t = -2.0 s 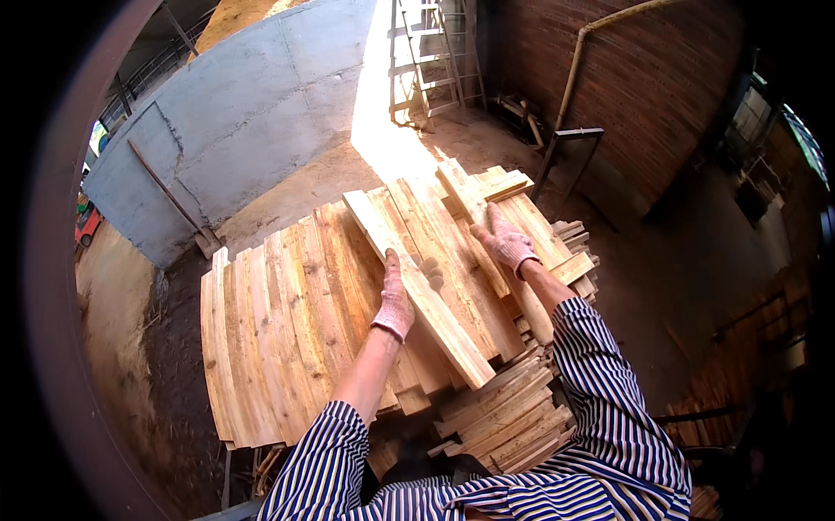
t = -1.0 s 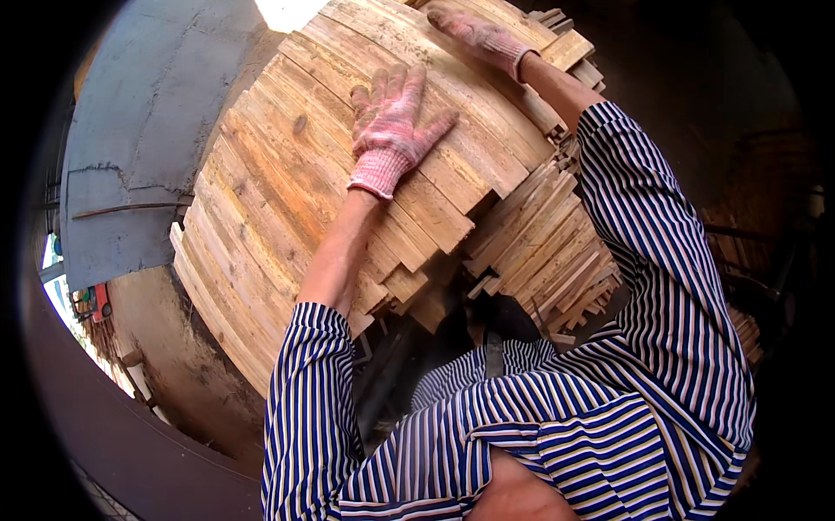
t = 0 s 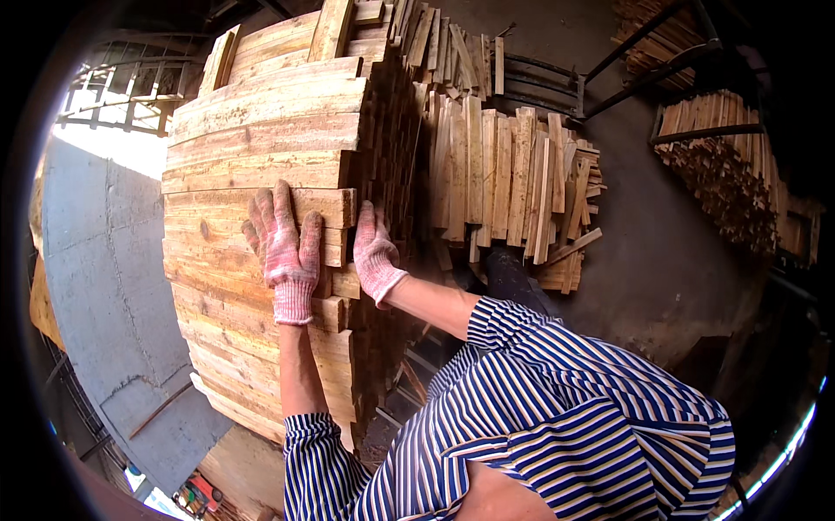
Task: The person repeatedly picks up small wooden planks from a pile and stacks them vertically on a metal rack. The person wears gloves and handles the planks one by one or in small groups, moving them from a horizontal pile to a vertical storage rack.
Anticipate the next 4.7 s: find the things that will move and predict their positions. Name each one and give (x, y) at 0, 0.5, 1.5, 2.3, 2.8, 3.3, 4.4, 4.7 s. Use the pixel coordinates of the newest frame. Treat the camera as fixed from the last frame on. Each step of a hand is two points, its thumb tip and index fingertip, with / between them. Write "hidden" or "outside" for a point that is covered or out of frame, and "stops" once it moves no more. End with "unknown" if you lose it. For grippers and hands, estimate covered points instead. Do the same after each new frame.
bundle of wooden planks: (457, 167) (457, 167) (475, 159) (473, 148) (489, 182) (442, 47) (231, 227) (271, 208)
pale wooden plank: hidden hidden hidden hidden hidden hidden (114, 152) (224, 83)
left hand: (320, 213)/(283, 182) (305, 107)/(289, 79) (440, 221)/(426, 229) (460, 178)/(469, 192) (489, 223)/(470, 220) (525, 231)/(410, 156) (165, 276)/(175, 228) (213, 244)/(218, 197)
right hand: (365, 234)/(366, 210) (378, 108)/(372, 85) (483, 223)/(483, 222) (476, 185)/(492, 172) (490, 222)/(486, 217) (496, 187)/(483, 113) (190, 157)/(184, 105) (246, 86)/(238, 78)

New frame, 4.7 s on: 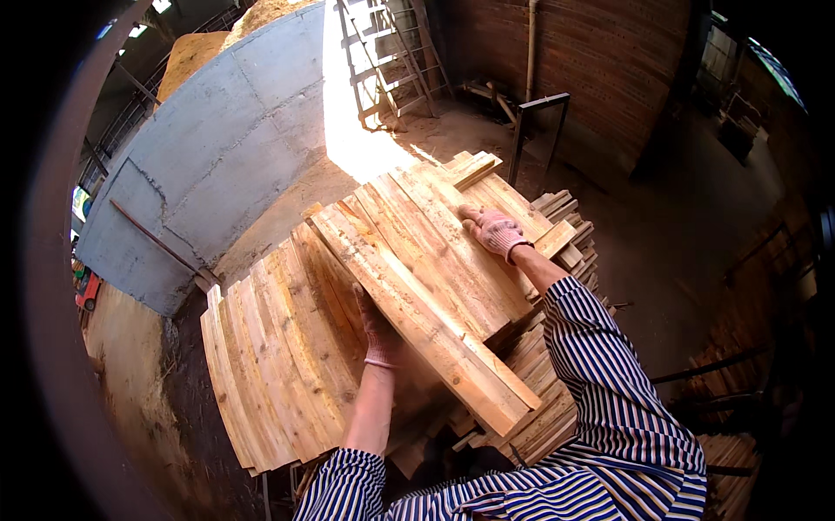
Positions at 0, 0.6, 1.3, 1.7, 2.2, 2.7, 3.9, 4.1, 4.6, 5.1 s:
bundle of wooden planks: (417, 319) (426, 291) (426, 282) (402, 281) (436, 264) hidden hidden hidden hidden hidden
pale wooden plank: (476, 228) (451, 214) (451, 214) hidden hidden hidden hidden hidden hidden hidden
pale wooden plank: hidden (466, 252) (509, 205) (472, 233) (472, 233) (472, 233) hidden hidden hidden hidden
orange-brown wooden plank: hidden hidden hidden hidden hidden (435, 283) (519, 376) (533, 438) (538, 423) (533, 425)
left hand: (360, 286)/(391, 266) (377, 264)/(409, 247) (386, 264)/(408, 254) (388, 259)/(400, 251) (416, 240)/(420, 234) (413, 231)/(436, 230) (536, 214)/(531, 187) (611, 307)/(617, 278) (503, 411)/(491, 387) (503, 412)/(486, 392)
right hand: (470, 225)/(469, 209) (447, 262)/(454, 222) (499, 225)/(497, 198) (418, 279)/(427, 240) (453, 278)/(452, 237) (505, 209)/(496, 195) (533, 372)/(553, 367) (547, 419)/(562, 423) (528, 423)/(546, 423) (502, 410)/(514, 412)

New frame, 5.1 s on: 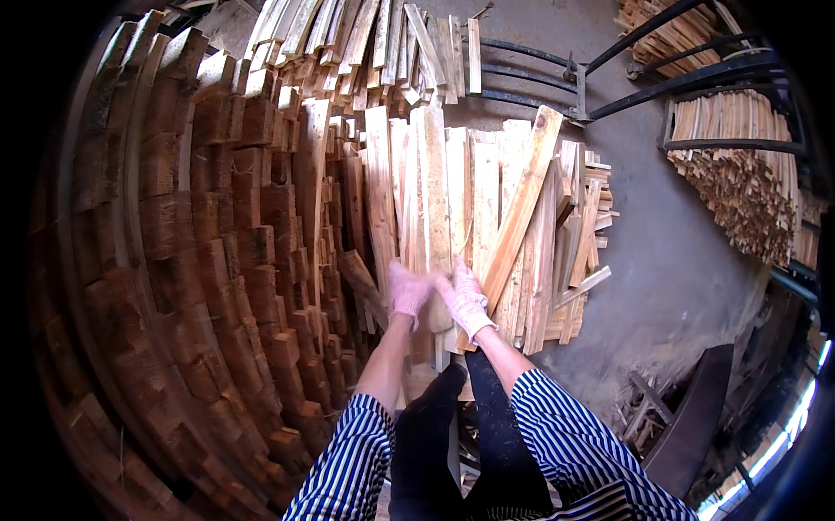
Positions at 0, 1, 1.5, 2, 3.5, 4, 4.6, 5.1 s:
pair of wooden planks: hidden hidden hidden hidden hidden (127, 88) (121, 60) hidden
left hand: (442, 273)/(395, 263) outside unknown
right hand: (435, 278)/(457, 254) outside/(406, 470) unknown

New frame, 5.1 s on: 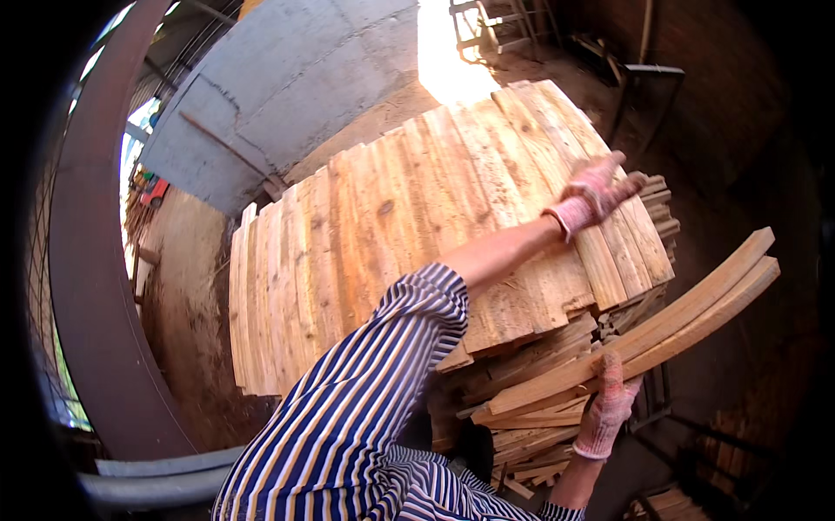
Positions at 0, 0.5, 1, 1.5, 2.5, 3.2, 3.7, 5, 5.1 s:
pair of wooden planks: (639, 345) (332, 246) (220, 262) (169, 280) (235, 263) (492, 419) (454, 375) (469, 397) (467, 399)
left hand: (644, 189)/(622, 159) (281, 205)/(315, 186) (253, 363)/(228, 367) (263, 369)/(259, 372) (245, 366)/(256, 360) (247, 307)/(267, 308) (247, 304)/(265, 306) (460, 413)/(462, 404) (460, 413)/(462, 405)
right hand: (609, 357)/(630, 340) (368, 345)/(393, 257) (238, 263)/(208, 252) (168, 267)/(160, 286) (236, 266)/(229, 261) (468, 399)/(482, 385) (416, 380)/(443, 370) (529, 410)/(549, 429) (530, 410)/(549, 430)

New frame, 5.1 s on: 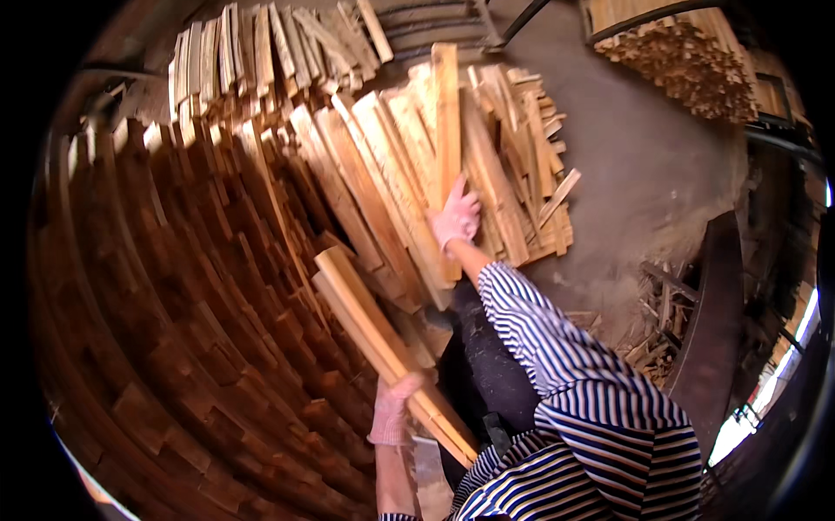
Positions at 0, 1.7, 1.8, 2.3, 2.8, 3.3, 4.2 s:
pair of wooden planks: (391, 354) (373, 308) (307, 315) hidden hidden hidden (198, 517)
small bunch of wooden planks: hidden (417, 255) (370, 228) hidden hidden hidden (82, 403)
left hand: (413, 372)/(406, 354) (380, 335)/(391, 290) (361, 417)/(385, 308) unknown
right hand: (434, 212)/(470, 178) (504, 426)/(524, 359) (519, 434)/(538, 349) unknown

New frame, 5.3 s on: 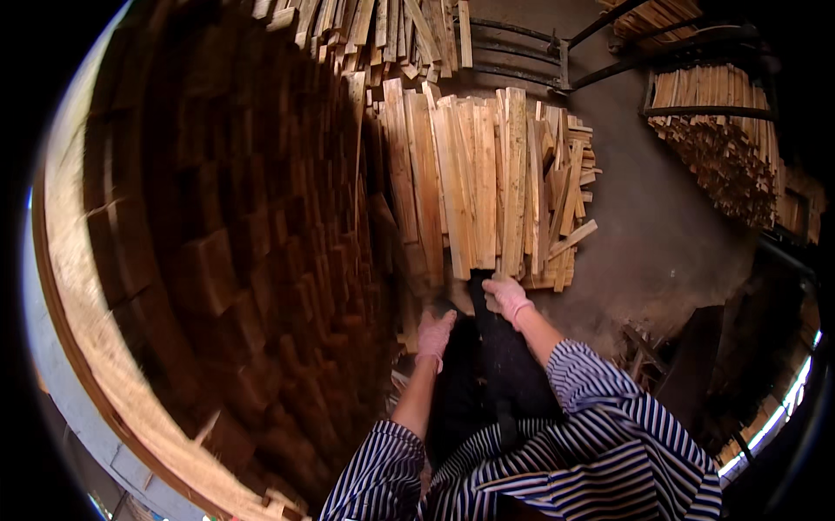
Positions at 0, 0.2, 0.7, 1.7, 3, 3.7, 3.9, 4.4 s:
bundle of wooden planks: (424, 182) (424, 182) (418, 205) (477, 222) (481, 207) hidden hidden hidden
left hand: (454, 313)/(435, 307) (449, 250)/(426, 245) (425, 243)/(427, 238) (452, 246)/(435, 240) (488, 274)/(491, 260) unknown
right hand: (484, 283)/(487, 274) (463, 273)/(471, 239) (454, 265)/(461, 235) (495, 304)/(494, 268) (492, 336)/(505, 272) unknown

